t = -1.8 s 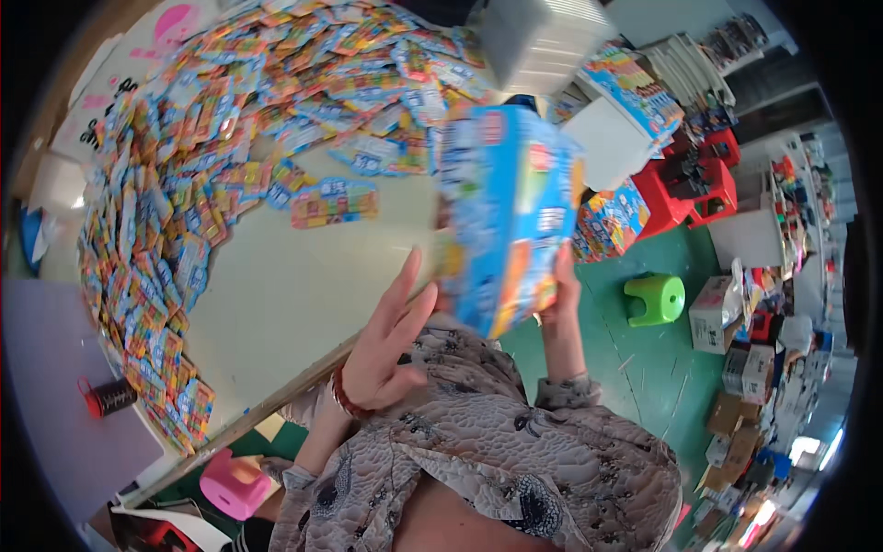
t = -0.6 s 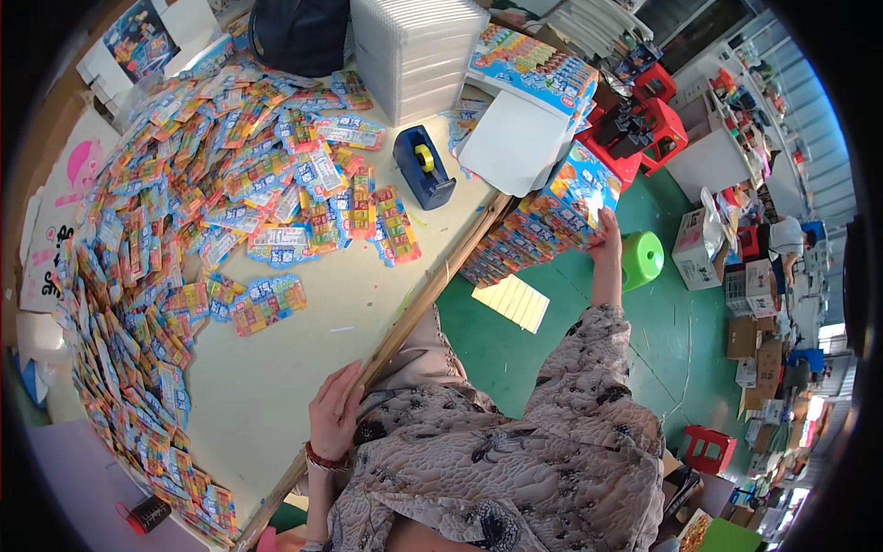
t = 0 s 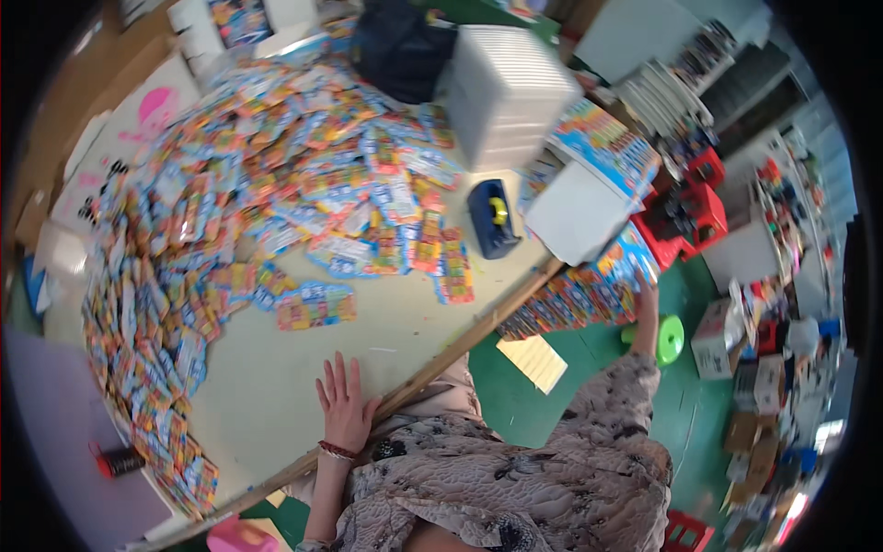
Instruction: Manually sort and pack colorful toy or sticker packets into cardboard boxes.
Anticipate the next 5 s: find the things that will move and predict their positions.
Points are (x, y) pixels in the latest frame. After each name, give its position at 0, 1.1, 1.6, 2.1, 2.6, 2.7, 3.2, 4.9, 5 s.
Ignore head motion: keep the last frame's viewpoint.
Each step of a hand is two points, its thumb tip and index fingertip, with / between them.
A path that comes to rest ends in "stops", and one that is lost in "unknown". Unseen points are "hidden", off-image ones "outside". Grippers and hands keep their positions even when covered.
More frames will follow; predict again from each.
folding display box with white interior and lid: (593, 177) (598, 175) (579, 166) (578, 167) (578, 167) (578, 167) (578, 167) hidden hidden
pile of flat printed box blanks: (595, 182) (600, 181) (581, 172) stops
right hand: (641, 272)/(642, 268) (616, 183)/(609, 198) (597, 174)/(605, 204) (662, 293)/(649, 294) (644, 272)/(643, 270) (647, 272)/(645, 271) (628, 222)/(642, 204) unknown

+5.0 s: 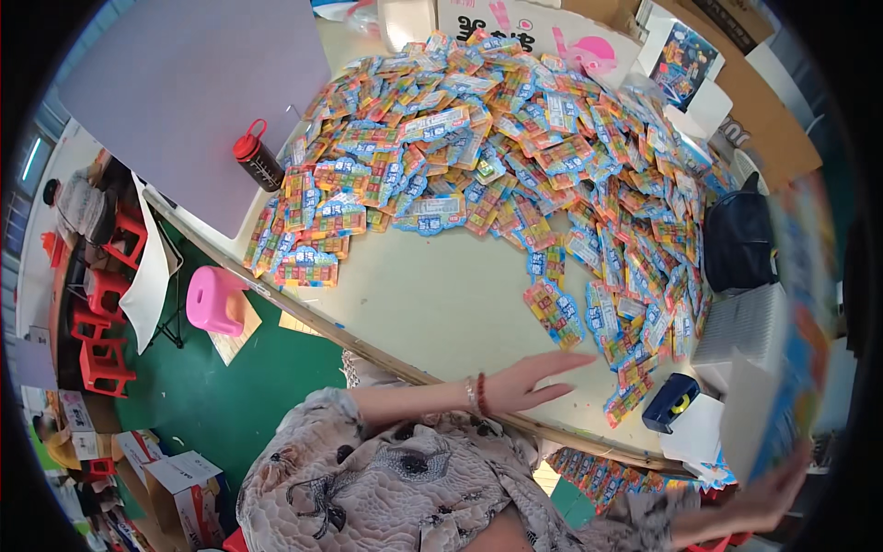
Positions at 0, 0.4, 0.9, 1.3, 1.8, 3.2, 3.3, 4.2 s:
folding display box with white interior and lid: hidden (487, 128) (427, 260) (418, 288) (468, 267) (444, 253) (437, 248) (423, 250)
left hand: (560, 389)/(585, 349) (517, 214)/(438, 151) (442, 304)/(467, 295) (428, 336)/(445, 323) (391, 343)/(392, 334) (432, 328)/(441, 301) (426, 322)/(429, 290) (421, 249)/(408, 233)

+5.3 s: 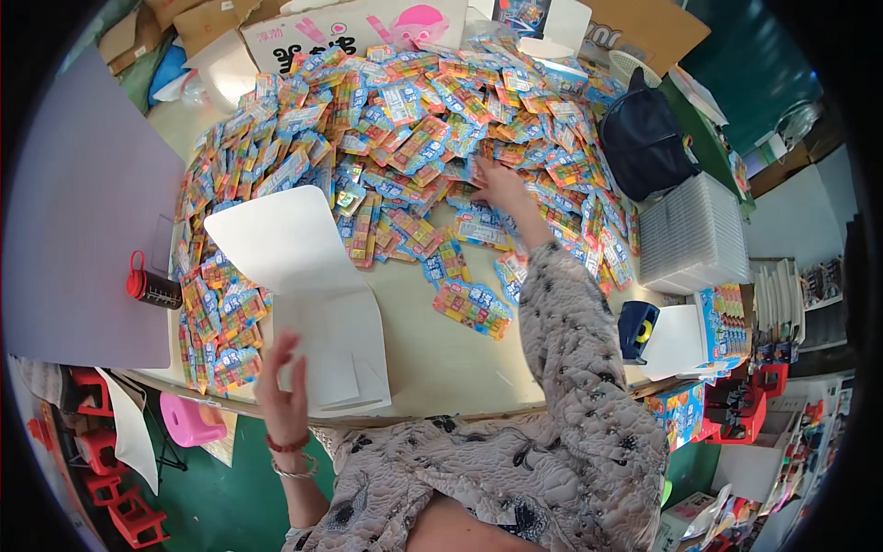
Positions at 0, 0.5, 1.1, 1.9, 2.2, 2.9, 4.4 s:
stack of colorful packets: hidden hidden (448, 317) (468, 340) (471, 373) (465, 371) (459, 366)
colorful blister packet: (473, 308) (473, 308) (448, 316) hidden hidden hidden hidden
colorful blister packet: hidden hidden (478, 346) (527, 341) (496, 344) hidden hidden
left hand: (300, 359)/(287, 329) (477, 346)/(475, 318) (463, 345)/(454, 326) (461, 373)/(454, 346) (455, 385)/(444, 351) (463, 390)/(438, 339) (447, 384)/(425, 347)
right hand: (474, 200)/(478, 157) (510, 224)/(490, 192) (507, 358)/(532, 324) (540, 349)/(543, 338) (522, 353)/(523, 339) (508, 366)/(491, 362) (510, 350)/(497, 341)

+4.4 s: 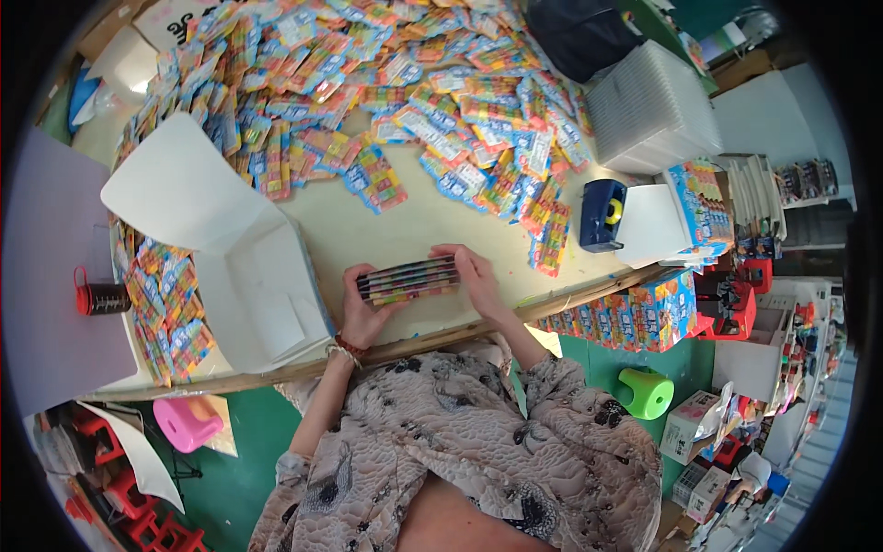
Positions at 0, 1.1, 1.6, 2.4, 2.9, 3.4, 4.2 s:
stack of colorful packets: (408, 280) (409, 275) (359, 267) (370, 270) (368, 259) (394, 256) (392, 269)
left hand: (402, 304)/(368, 268) (400, 297)/(363, 268) (366, 288)/(325, 273) (384, 285)/(341, 270) (377, 278)/(334, 265) (393, 282)/(355, 255) (394, 291)/(356, 263)
right hand: (459, 249)/(444, 243) (392, 153)/(429, 136) (326, 103)/(335, 87) (219, 105)/(251, 88) (415, 117)/(441, 111) (426, 159)/(454, 118) (339, 217)/(351, 169)

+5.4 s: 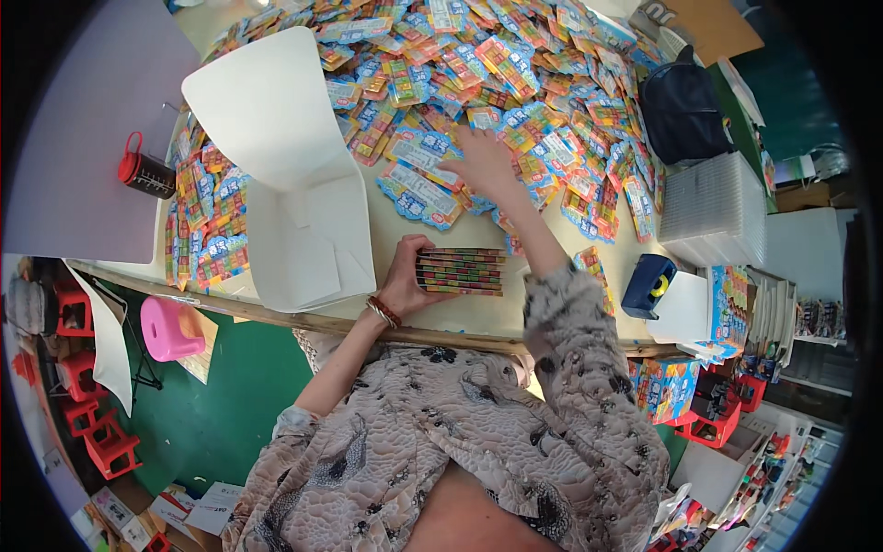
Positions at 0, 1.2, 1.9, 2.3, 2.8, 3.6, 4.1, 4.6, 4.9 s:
left hand: (455, 294)/(430, 242) (452, 303)/(431, 256) (456, 304)/(435, 229) (452, 308)/(437, 246) (452, 310)/(437, 241) (455, 311)/(418, 221) (448, 312)/(413, 224) (454, 314)/(425, 224) (452, 314)/(425, 224)
right hand: (450, 158)/(457, 134) (417, 217)/(421, 173) (504, 206)/(501, 174) (528, 205)/(497, 189) (521, 208)/(539, 204) (532, 277)/(518, 239) (543, 270)/(522, 236) (514, 285)/(509, 250) (514, 288)/(508, 250)

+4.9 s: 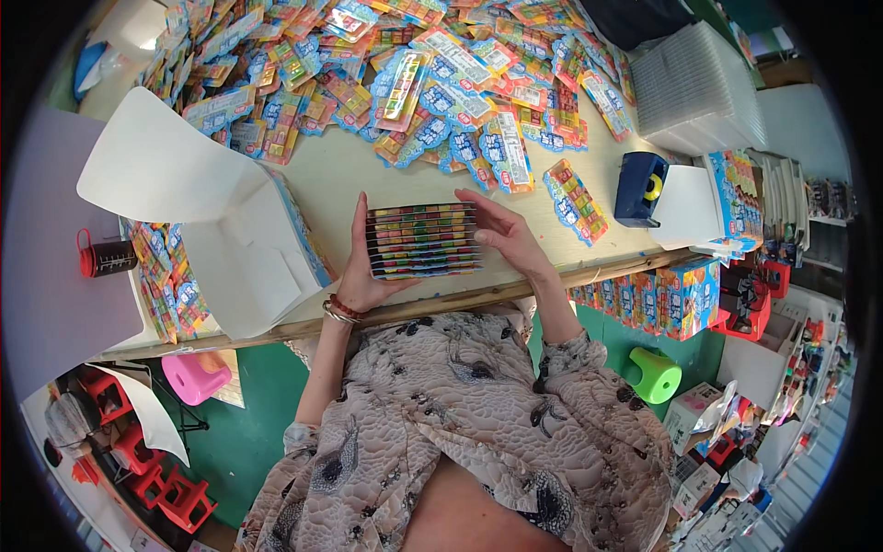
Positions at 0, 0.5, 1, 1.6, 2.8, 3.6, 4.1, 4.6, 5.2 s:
left hand: (424, 279)/(361, 196) (425, 276)/(355, 196) (425, 282)/(357, 199) (423, 284)/(356, 199) (418, 276)/(359, 201) (423, 277)/(379, 202) (411, 278)/(379, 218) (400, 288)/(368, 222) (401, 290)/(368, 225)
right hand: (479, 234)/(464, 193) (474, 232)/(464, 193) (474, 220)/(473, 187) (475, 219)/(474, 186) (473, 227)/(471, 186) (467, 270)/(461, 203) (710, 125)/(713, 117) (740, 129)/(741, 126) (736, 127)/(737, 126)

